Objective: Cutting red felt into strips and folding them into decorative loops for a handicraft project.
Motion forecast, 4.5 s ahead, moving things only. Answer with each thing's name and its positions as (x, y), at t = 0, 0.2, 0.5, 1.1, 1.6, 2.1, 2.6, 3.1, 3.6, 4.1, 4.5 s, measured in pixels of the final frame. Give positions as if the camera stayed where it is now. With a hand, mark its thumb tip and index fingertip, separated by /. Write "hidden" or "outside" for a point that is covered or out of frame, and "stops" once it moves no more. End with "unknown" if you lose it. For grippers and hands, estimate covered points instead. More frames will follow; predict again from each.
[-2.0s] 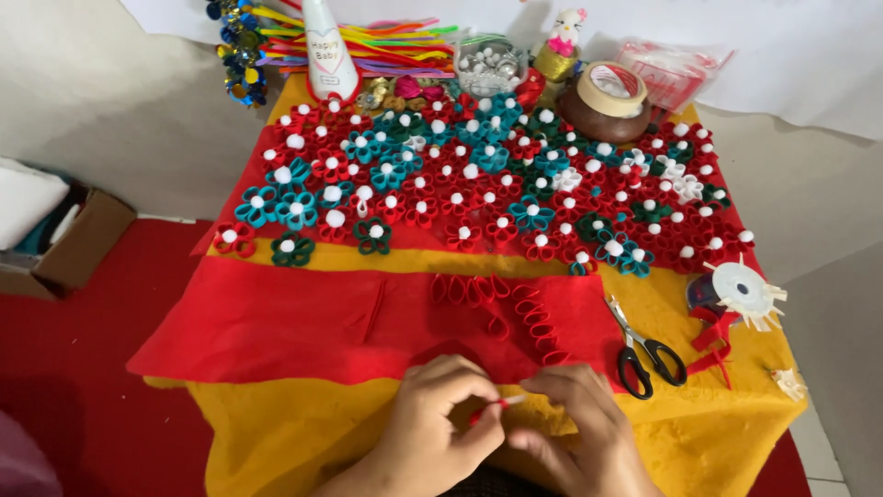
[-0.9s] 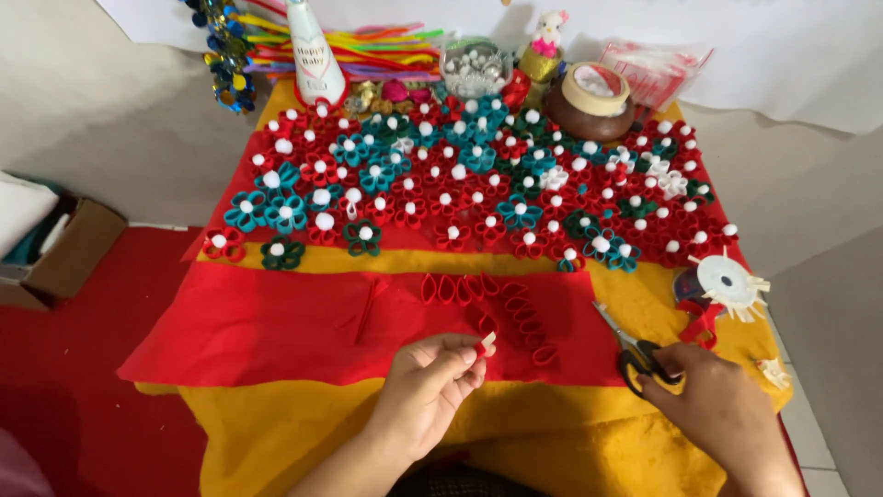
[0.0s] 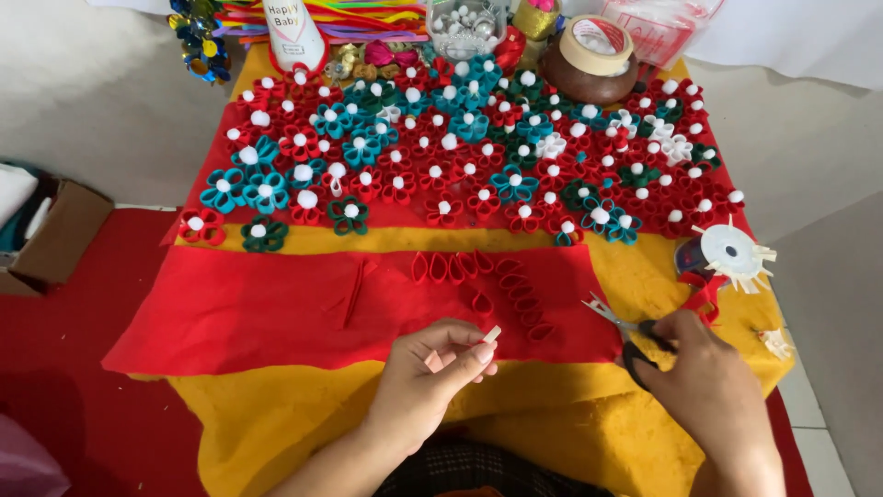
black-handled scissors: (632, 335) (615, 334) (613, 334) (614, 336) (613, 336) (625, 356) (537, 413) (537, 409) (586, 350) (565, 359) (566, 362)
red felt loop: (483, 347) (487, 347) (491, 349) (487, 350) (491, 351) (490, 345) (493, 361) (493, 363) (501, 382) (502, 385) (504, 391)
left hand: (491, 351)/(491, 348) (494, 349)/(495, 355) (498, 357)/(500, 344) (495, 358)/(494, 348) (498, 357)/(495, 350) (494, 350)/(499, 345) (497, 366)/(498, 363) (496, 366)/(498, 367) (502, 385)/(510, 363) (507, 390)/(495, 339) (511, 396)/(495, 342)
right hand: (631, 358)/(659, 336) (618, 359)/(623, 347) (614, 347)/(627, 329) (629, 265)/(629, 267) (630, 336)/(643, 328) (606, 379)/(622, 347) (525, 460)/(556, 426) (513, 450)/(559, 429) (528, 360)/(545, 353) (514, 391)/(522, 370) (522, 394)/(529, 376)

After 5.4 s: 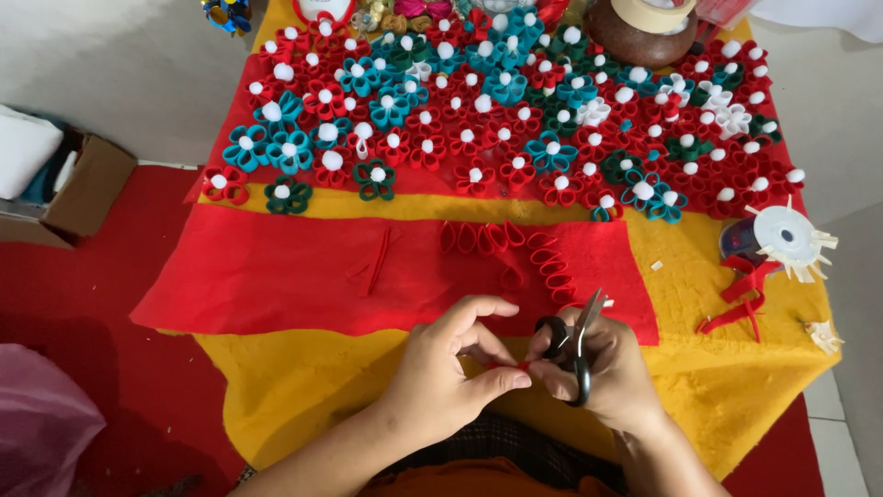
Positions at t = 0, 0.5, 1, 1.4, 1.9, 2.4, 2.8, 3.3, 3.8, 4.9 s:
black-handled scissors: (575, 348) (579, 348) (581, 348) (571, 343) (699, 323) (739, 318) (771, 314) (763, 318) (762, 314) (778, 343)
red felt loop: (516, 367) (508, 363) (515, 360) (513, 336) (459, 291) (451, 285) (445, 279) (448, 279) (462, 288) (386, 272)
left hand: (533, 383)/(516, 316) (518, 368)/(516, 317) (515, 365)/(504, 318) (485, 338)/(494, 342) (469, 300)/(456, 296) (433, 295)/(446, 291) (430, 295)/(436, 295) (446, 294)/(444, 281) (471, 302)/(459, 286) (397, 288)/(391, 276)
right hand: (529, 366)/(539, 355) (534, 368)/(546, 349) (536, 361)/(547, 346) (529, 364)/(542, 331) (637, 340)/(659, 305) unknown

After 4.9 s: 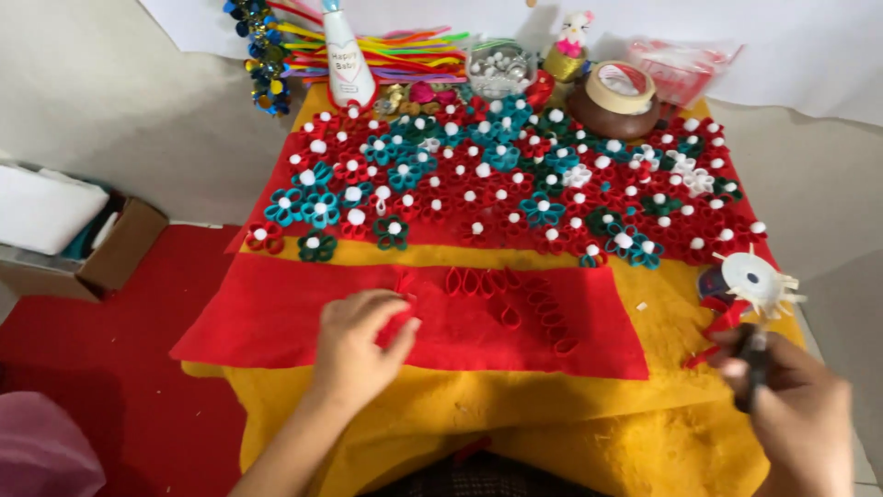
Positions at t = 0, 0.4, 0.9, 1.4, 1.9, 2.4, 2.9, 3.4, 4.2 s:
black-handled scissors: (751, 364) (651, 348) (645, 315) stops
red felt loop: (404, 306) (372, 294) (368, 271) (370, 282) (444, 315) (462, 319) (463, 316) (482, 324) (489, 325)
left hand: (413, 321)/(408, 310) (380, 301)/(371, 294) (363, 279)/(364, 275) (364, 286)/(364, 279) (441, 325)/(441, 306) (465, 351)/(463, 307) (464, 336)/(454, 320) (472, 336)/(476, 332) (483, 336)/(486, 327)
right hand: (719, 360)/(720, 345) (637, 385)/(670, 330) (661, 329)/(678, 318) (664, 327)/(675, 313) (630, 335)/(639, 332) (592, 336)/(596, 338) (607, 334)/(608, 343) (612, 336)/(615, 346) (526, 332)/(541, 323)

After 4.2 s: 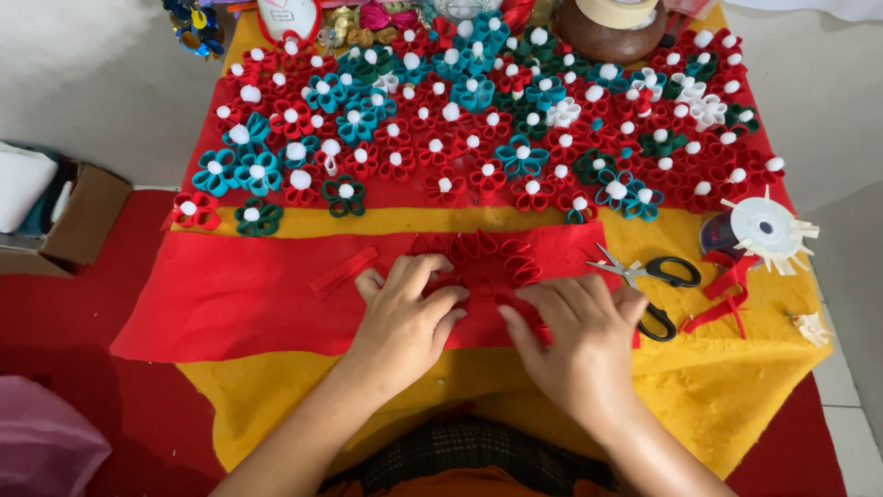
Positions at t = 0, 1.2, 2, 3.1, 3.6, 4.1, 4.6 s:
red felt strip: (344, 271) (344, 271) (344, 271) (344, 271) (344, 271) (350, 260) (383, 285)
left hand: (458, 311)/(461, 300) (458, 326)/(453, 303) (470, 311)/(463, 299) (485, 313)/(480, 284) (436, 312)/(413, 320) (358, 266)/(345, 261) (383, 286)/(377, 282)
right hand: (503, 307)/(519, 296) (484, 293)/(495, 293) (492, 302)/(501, 289) (577, 331)/(585, 324) (730, 325)/(711, 319) unknown

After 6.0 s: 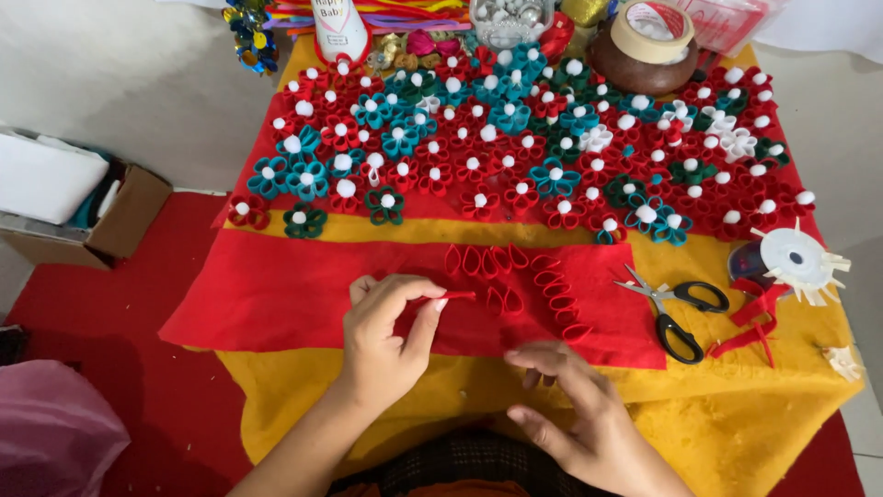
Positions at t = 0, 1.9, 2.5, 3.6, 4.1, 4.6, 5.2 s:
red felt strip: (453, 295) (461, 310) (512, 335) (516, 366) (529, 357) (527, 367) (527, 369)
left hand: (440, 301)/(442, 301) (455, 329)/(427, 319) (462, 330)/(448, 327) (504, 369)/(504, 371) (528, 369)/(530, 355) (523, 372)/(531, 360) (514, 366)/(518, 361)
right hand: (513, 414)/(508, 361) (663, 430)/(644, 446) (569, 354)/(569, 343) (530, 370)/(535, 361) (534, 367)/(541, 361) (532, 373)/(522, 348) (521, 388)/(525, 357)

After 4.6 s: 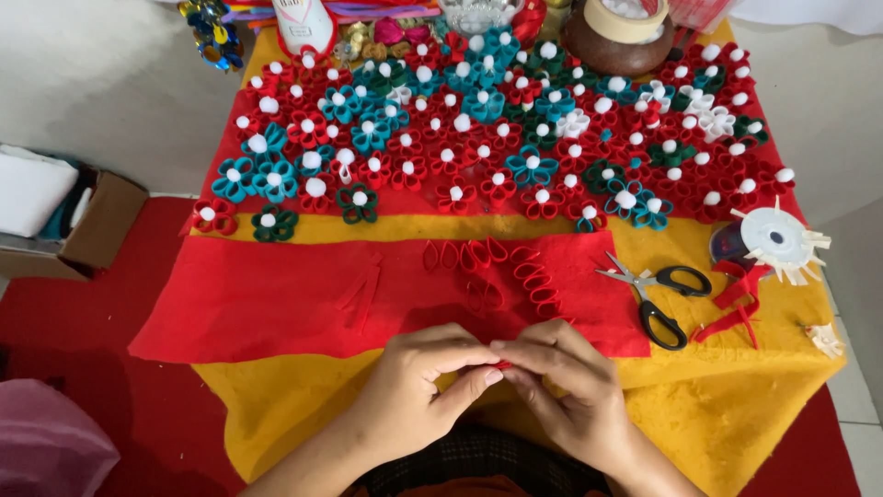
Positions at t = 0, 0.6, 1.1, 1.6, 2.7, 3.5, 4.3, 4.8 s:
red felt strip: (502, 364) (504, 366) (482, 368) (472, 378) (528, 411) (509, 406) (503, 392) (515, 392)
left hand: (498, 370)/(506, 357) (490, 364)/(494, 359) (496, 384)/(492, 356) (482, 380)/(490, 378) (514, 408)/(531, 407) (529, 424)/(533, 419) (495, 401)/(505, 379) (500, 398)/(513, 379)
right hand: (508, 370)/(497, 346) (498, 385)/(501, 354) (502, 377)/(504, 365) (628, 277)/(632, 267) (558, 421)/(592, 361) (548, 425)/(584, 353) (530, 397)/(528, 388) (537, 396)/(539, 385)

